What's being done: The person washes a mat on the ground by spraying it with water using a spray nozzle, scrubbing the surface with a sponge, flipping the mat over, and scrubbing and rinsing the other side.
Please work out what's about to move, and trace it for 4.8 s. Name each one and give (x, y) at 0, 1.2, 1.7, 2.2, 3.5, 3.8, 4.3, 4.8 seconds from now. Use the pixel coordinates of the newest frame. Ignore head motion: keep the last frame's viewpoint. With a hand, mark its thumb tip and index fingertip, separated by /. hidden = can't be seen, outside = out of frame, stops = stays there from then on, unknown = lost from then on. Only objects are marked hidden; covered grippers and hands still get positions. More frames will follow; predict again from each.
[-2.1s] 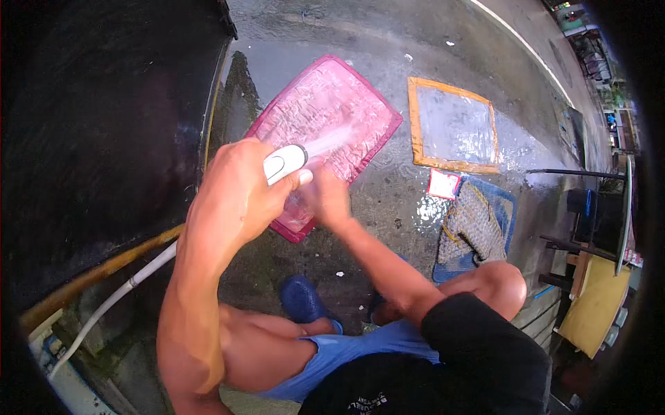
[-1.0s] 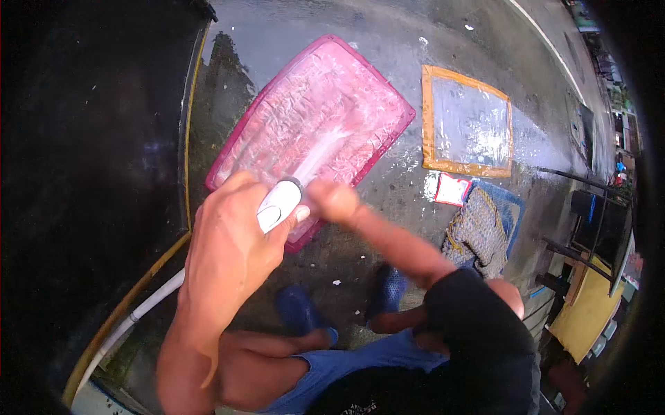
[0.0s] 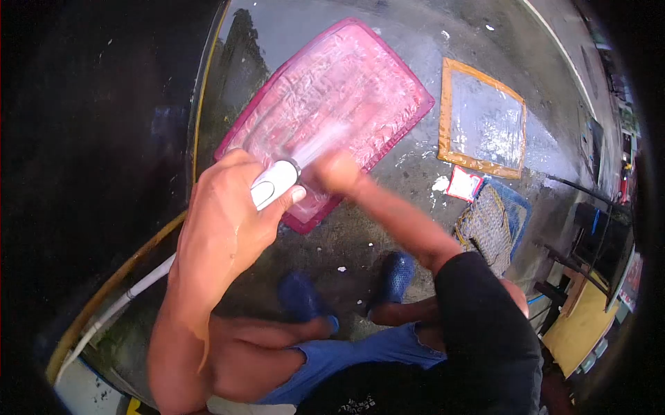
white spray nozzle with hose: (274, 184) (275, 184) (249, 173) (253, 166) (260, 182) (224, 177) (214, 177) (236, 168)
white and purple scrub brush: (320, 168) (360, 134) (317, 139) (286, 162) (349, 130) (315, 104) (312, 55) (334, 32)
left hand: (295, 189)/(270, 180) (297, 193)/(276, 177) (277, 182)/(255, 170) (276, 177)/(253, 165) (279, 194)/(255, 181) (245, 183)/(218, 179) (237, 183)/(211, 181) (266, 166)/(236, 165)
right hand: (314, 170)/(315, 164) (349, 135)/(357, 139) (304, 132)/(313, 128) (281, 143)/(282, 135) (338, 133)/(355, 131) (309, 112)/(323, 108) (295, 59)/(309, 60) (321, 42)/(331, 41)

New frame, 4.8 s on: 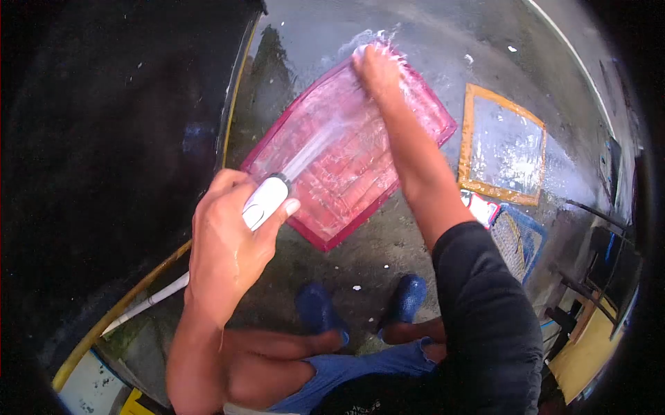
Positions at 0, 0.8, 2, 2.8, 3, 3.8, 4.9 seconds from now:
white spray nozzle with hose: (265, 202) (282, 199) (246, 200) (254, 161) (273, 146) (242, 161) (187, 204)
white and purple scrub brush: (361, 57) (390, 84) (288, 146) (359, 46) (293, 125) (332, 113) (273, 129)
left hand: (293, 203)/(265, 199) (311, 203)/(286, 192) (277, 201)/(248, 187) (286, 159)/(258, 151) (302, 148)/(276, 138) (263, 164)/(236, 162) (208, 209)/(187, 205)
right hand: (347, 67)/(357, 66) (382, 89)/(397, 87) (292, 156)/(293, 150) (349, 49)/(363, 51) (296, 117)/(305, 111) (325, 116)/(339, 115) (269, 134)/(276, 129)

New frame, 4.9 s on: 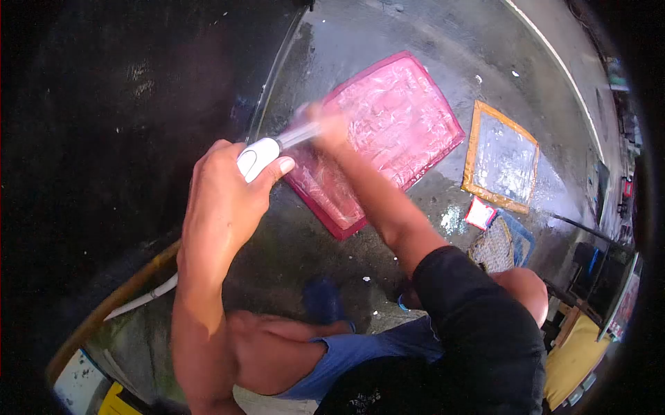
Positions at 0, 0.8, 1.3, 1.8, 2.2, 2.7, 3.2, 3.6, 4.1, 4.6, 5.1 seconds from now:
white spray nozzle with hose: (258, 158) (263, 147) (257, 163) (264, 178) (312, 157) (367, 145) (344, 222) (357, 265) (351, 250) (328, 258) (297, 246)
white and purple scrub brush: (306, 116) (316, 199) (313, 197) (397, 126) (358, 135) (353, 180) (338, 172) (327, 184) (334, 195) (304, 246) (375, 185)
left hand: (286, 163)/(253, 160) (284, 154)/(254, 150) (283, 174)/(251, 168) (290, 188)/(258, 182) (335, 168)/(298, 161) (382, 160)/(353, 151) (375, 238)/(330, 229) (382, 273)/(344, 266) (374, 261)/(341, 252) (348, 268)/(324, 259) (315, 254)/(296, 248)
right hand: (303, 120)/(309, 118) (307, 198)/(316, 193) (307, 202)/(317, 190) (386, 122)/(400, 127) (350, 144)/(357, 136) (311, 200)/(330, 166) (318, 195)/(324, 175) (321, 198)/(321, 186) (334, 209)/(331, 194) (304, 258)/(313, 242) (368, 189)/(380, 187)

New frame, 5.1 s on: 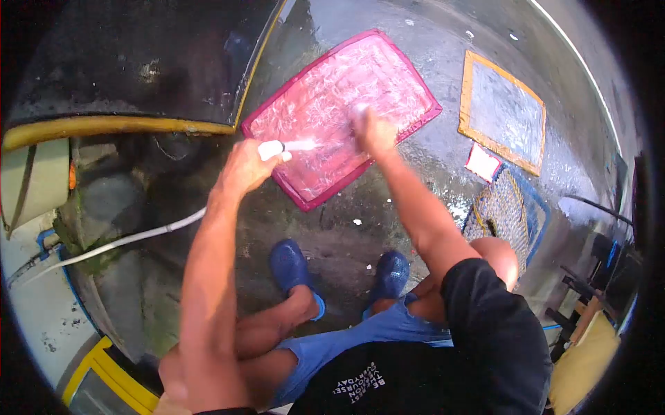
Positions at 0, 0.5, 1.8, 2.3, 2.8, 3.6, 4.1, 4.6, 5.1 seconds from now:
white spray nozzle with hose: (270, 150) (233, 173) (222, 178) (234, 164) (269, 179) (260, 177) (238, 182) (246, 180) (258, 182)
white and purple scrub brush: (361, 116) (282, 155) (270, 95) (259, 150) (297, 197) (375, 112) (269, 152) (286, 183) (304, 201)
left hand: (286, 157)/(271, 156) (243, 176)/(229, 179) (231, 176)/(224, 176) (243, 165)/(234, 163) (274, 185)/(265, 180) (269, 179)/(261, 174) (248, 183)/(240, 182) (255, 180)/(249, 179) (266, 187)/(258, 183)
right hand: (353, 119)/(366, 120) (276, 157)/(278, 149) (265, 104)/(271, 105) (265, 155)/(268, 148) (289, 191)/(295, 187) (368, 115)/(378, 116) (265, 157)/(269, 148) (287, 192)/(285, 181) (306, 210)/(309, 202)

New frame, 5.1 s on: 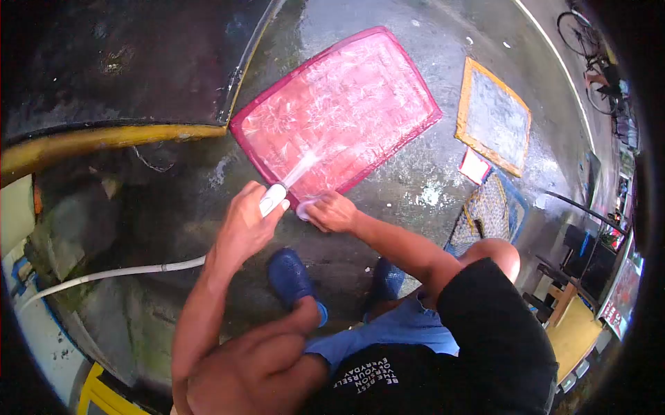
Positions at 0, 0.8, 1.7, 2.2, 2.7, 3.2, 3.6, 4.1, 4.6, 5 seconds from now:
white spray nozzle with hose: (271, 199) (268, 200) (227, 178) (234, 172) (274, 174) (284, 174) (278, 173) (270, 177) (230, 193) (219, 194)
white and purple scrub brush: (306, 210) (379, 105) (261, 107) (317, 93) (370, 115) (421, 99) (402, 99) (313, 115) (293, 80) (244, 124)
left hand: (282, 205)/(271, 200) (281, 203)/(270, 197) (244, 174)/(233, 168) (254, 167)/(242, 159) (296, 179)/(287, 161) (309, 180)/(293, 165) (302, 177)/(289, 161) (290, 181)/(276, 171) (250, 193)/(236, 184) (237, 191)/(225, 184)
right hand: (309, 219)/(311, 210) (378, 104)/(385, 107) (264, 113)/(269, 108) (313, 108)/(318, 101) (369, 124)/(375, 122) (419, 103)/(423, 106) (404, 106)/(407, 108) (319, 119)/(322, 115) (295, 81)/(303, 83) (251, 125)/(256, 114)

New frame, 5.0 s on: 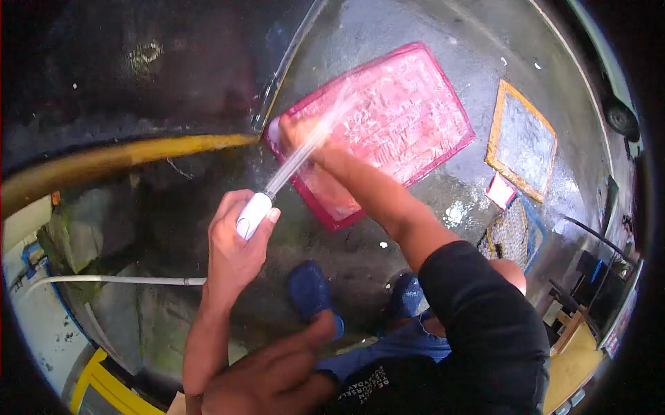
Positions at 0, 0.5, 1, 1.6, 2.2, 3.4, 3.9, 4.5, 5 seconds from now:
white spray nozzle with hose: (253, 214) (271, 215) (305, 209) (316, 214) (309, 208) (291, 186) (286, 189) (288, 204) (275, 233)
white and purple scrub brush: (276, 133) (295, 113) (333, 223) (455, 147) (426, 161) (331, 163) (471, 181) (474, 194) (474, 194)
left hand: (274, 213)/(260, 204) (288, 217)/(277, 206) (319, 214)/(309, 200) (337, 222)/(323, 206) (330, 211)/(313, 198) (316, 188)/(299, 178) (310, 194)/(296, 181) (315, 208)/(297, 195) (299, 234)/(284, 226)
right hand: (284, 135)/(290, 124) (298, 117)/(303, 109) (331, 217)/(329, 207) (447, 144)/(452, 146) (428, 154)/(433, 161) (316, 165)/(324, 159) (467, 184)/(478, 183) (315, 180)/(313, 145) (314, 143)/(325, 98)

